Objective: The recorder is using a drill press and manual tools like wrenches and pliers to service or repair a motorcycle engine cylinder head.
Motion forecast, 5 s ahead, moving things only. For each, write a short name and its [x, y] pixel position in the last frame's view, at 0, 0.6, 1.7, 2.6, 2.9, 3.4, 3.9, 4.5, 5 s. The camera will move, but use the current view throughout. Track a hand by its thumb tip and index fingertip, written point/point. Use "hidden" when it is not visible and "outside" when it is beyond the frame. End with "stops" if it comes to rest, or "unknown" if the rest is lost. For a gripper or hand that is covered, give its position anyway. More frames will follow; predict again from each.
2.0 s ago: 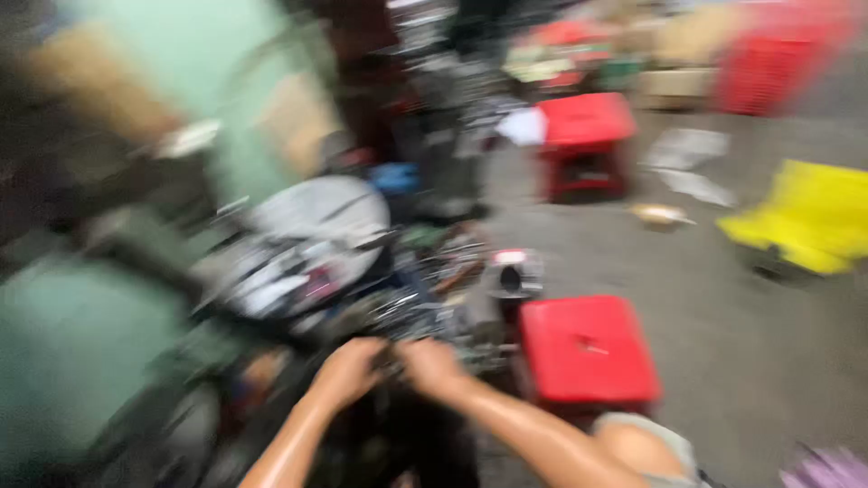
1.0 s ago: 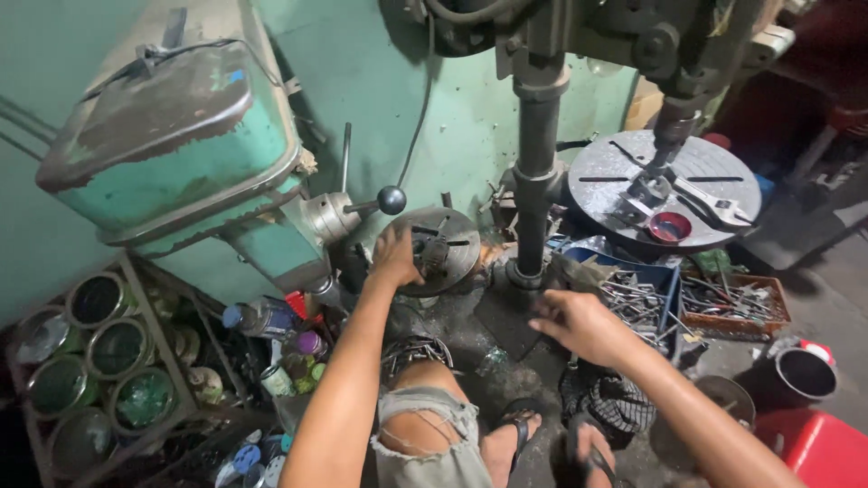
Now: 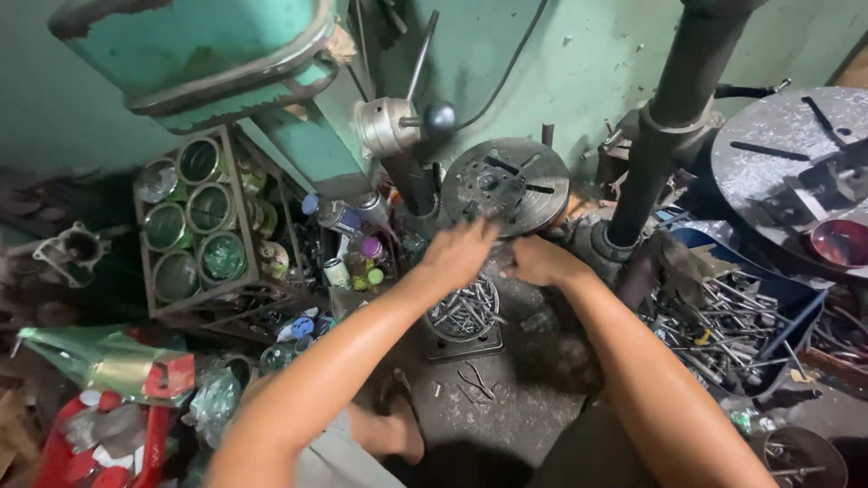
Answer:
steel chuck key: hidden [501, 327] [475, 312] [435, 270] [410, 260] [396, 246] [393, 251] [402, 245] [409, 240]
steel drill chuck: hidden [411, 238] hidden [377, 215] [376, 225] [376, 228] [395, 230] [420, 231] [401, 223]
left hand: [469, 256]/[489, 224] [368, 286]/[373, 258] [367, 289]/[375, 258] [389, 195]/[381, 190] [345, 222]/[360, 195] [357, 250]/[382, 207] [362, 207]/[393, 207] [399, 218]/[415, 222] [370, 198]/[399, 204]
right hand: [505, 278]/[518, 261] [508, 348]/[510, 348] [471, 330]/[472, 321] [434, 269]/[434, 265] [408, 262]/[415, 243] [389, 249]/[399, 240] [390, 256]/[393, 252] [435, 187]/[411, 187] [423, 233]/[407, 228]

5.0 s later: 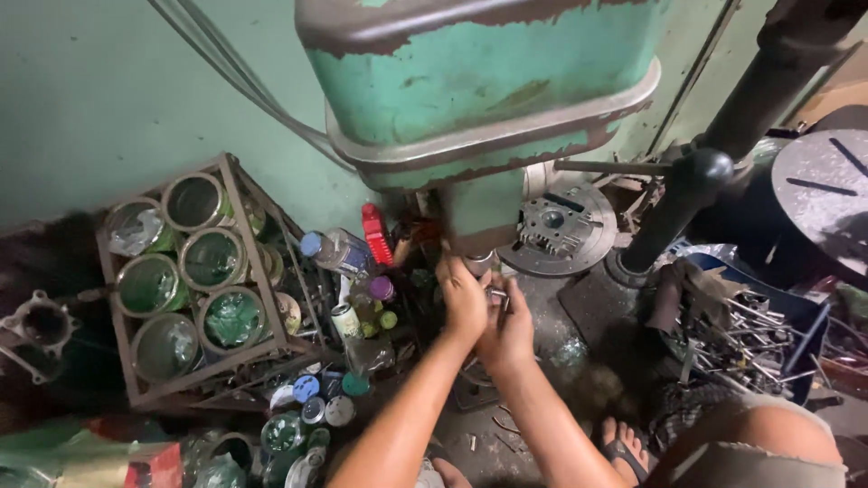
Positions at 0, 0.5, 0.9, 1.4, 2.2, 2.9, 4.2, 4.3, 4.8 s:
steel chuck key: [495, 291] [488, 289] [505, 295] [505, 297] [520, 359] [527, 353] hidden hidden hidden
steel drill chuck: [477, 271] [483, 273] [483, 268] [482, 268] [482, 269] [481, 268] [484, 277] [484, 282] [492, 282]
left hand: [447, 245]/[475, 250] [446, 246]/[460, 237] [501, 268]/[496, 246] [516, 251]/[508, 242] [515, 269]/[508, 246] [510, 260]/[506, 249] [505, 323]/[497, 307] [503, 330]/[493, 302] [522, 299]/[505, 250]
right hand: [511, 282]/[492, 277] [485, 295]/[485, 286] [489, 293]/[488, 280] [490, 294]/[487, 275] [509, 368]/[513, 362] [530, 362]/[529, 359] [495, 295]/[497, 286] [496, 297]/[496, 287] [504, 297]/[496, 281]

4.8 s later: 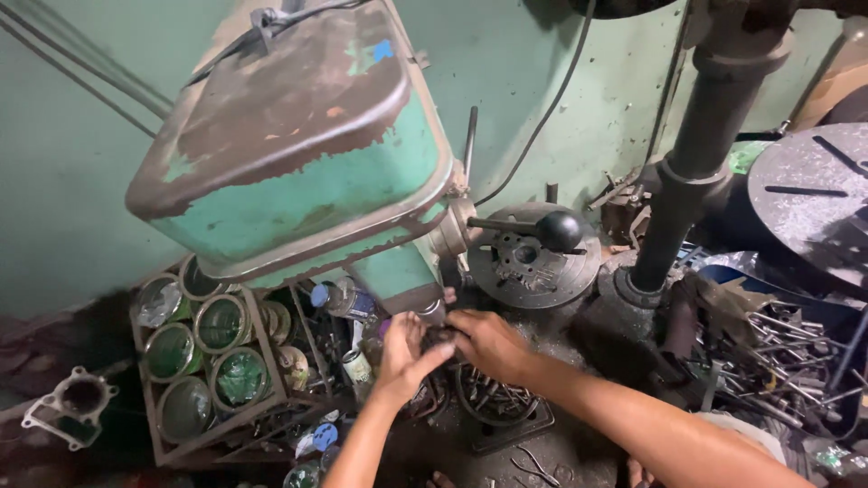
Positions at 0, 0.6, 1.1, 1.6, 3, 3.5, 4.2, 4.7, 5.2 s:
left hand: [449, 344]/[434, 295] [392, 299]/[376, 278] [459, 333]/[440, 292] [411, 308]/[454, 319] [462, 295]/[447, 294] [457, 307]/[445, 303] [452, 358]/[458, 344] [441, 353]/[448, 346] [436, 351]/[446, 347]
right hand: [451, 337]/[445, 321] [445, 334]/[447, 319] [441, 337]/[445, 324] [442, 336]/[440, 315] [452, 341]/[446, 314] [458, 341]/[455, 321] [456, 341]/[459, 322] [433, 348]/[443, 334] [436, 305]/[436, 281]

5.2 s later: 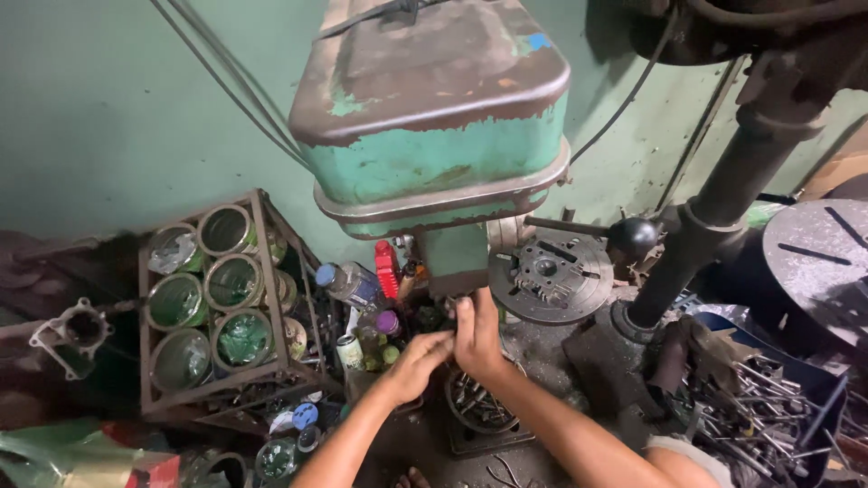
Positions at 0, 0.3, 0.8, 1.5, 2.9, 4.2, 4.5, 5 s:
steel drill chuck: [460, 306] [459, 300] [459, 306] [464, 307] [469, 314] [482, 312] [467, 305] [466, 305]
left hand: [448, 344]/[457, 342] [462, 323]/[462, 341] [454, 326]/[465, 346] [458, 320]/[460, 341] [465, 321]/[467, 338] [477, 372]/[465, 366] [477, 346]/[482, 332] [467, 343]/[475, 329]
right hand: [463, 297]/[464, 276] [491, 276]/[467, 275] [470, 302]/[469, 284] [483, 283]/[470, 269] [487, 297]/[477, 279] [498, 334]/[493, 343] [500, 307]/[494, 283] [481, 307]/[487, 286]

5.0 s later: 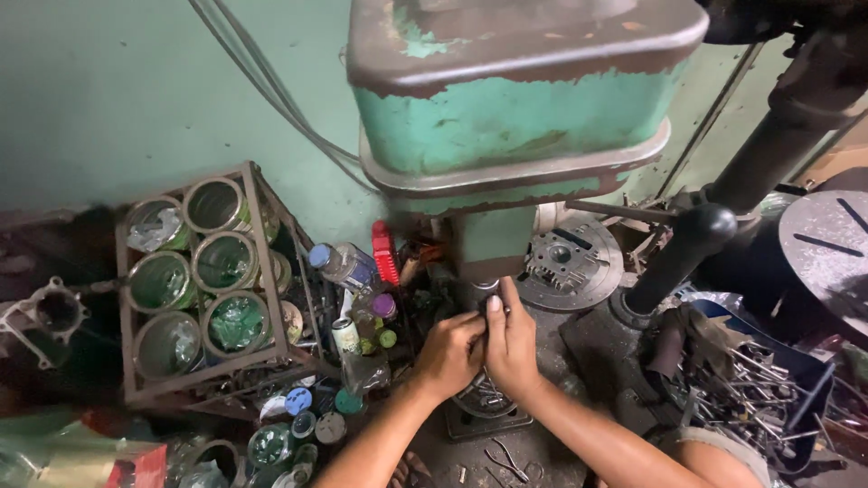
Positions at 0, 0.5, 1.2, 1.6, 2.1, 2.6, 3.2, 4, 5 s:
left hand: [486, 335]/[495, 321] [480, 323]/[485, 327] [534, 340]/[509, 282] [533, 331]/[499, 310] [528, 334]/[488, 327] [544, 353]/[506, 332] [497, 371]/[470, 355] [504, 372]/[489, 351] [509, 418]/[501, 394]
right hand: [500, 298]/[505, 276] [503, 280]/[491, 260] [503, 276]/[499, 255] [507, 274]/[492, 258] [497, 286]/[497, 273] [507, 298]/[497, 290] [502, 367]/[508, 376] [698, 438]/[717, 411] [597, 314]/[620, 250]

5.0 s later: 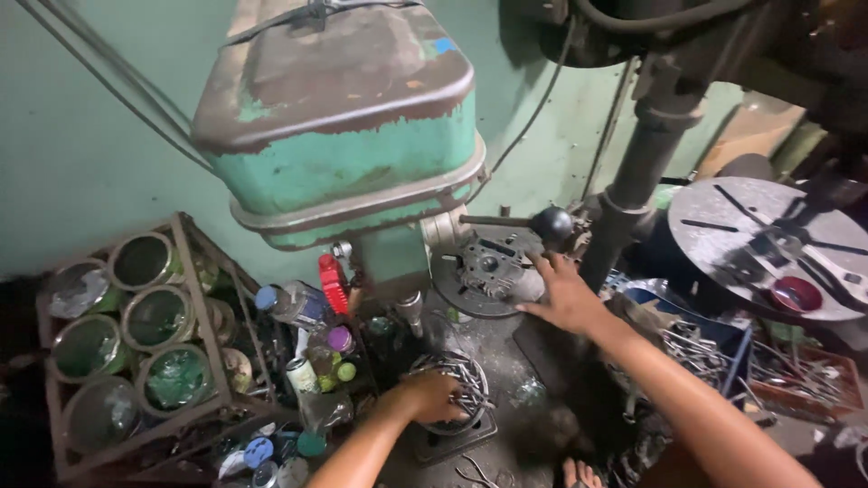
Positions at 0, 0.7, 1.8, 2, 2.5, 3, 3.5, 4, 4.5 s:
finned metal cylinder head: [491, 268] [486, 272] [517, 358] [532, 362] [531, 367] [499, 384] [510, 380] [509, 395] [504, 395]
left hand: [461, 420]/[455, 399] [492, 343]/[458, 297] [476, 350]/[464, 316] [516, 393]/[515, 333] [497, 422]/[495, 377] [474, 421]/[463, 372] [464, 397]/[460, 358] [475, 414]/[474, 389] [469, 405]/[468, 381]
right hand: [521, 310]/[531, 250] [488, 286]/[509, 255] [551, 340]/[501, 340] [562, 343]/[509, 342] [575, 384]/[550, 331] [534, 369]/[481, 366] [539, 366]/[497, 345] [536, 382]/[494, 353] [531, 376]/[493, 354]

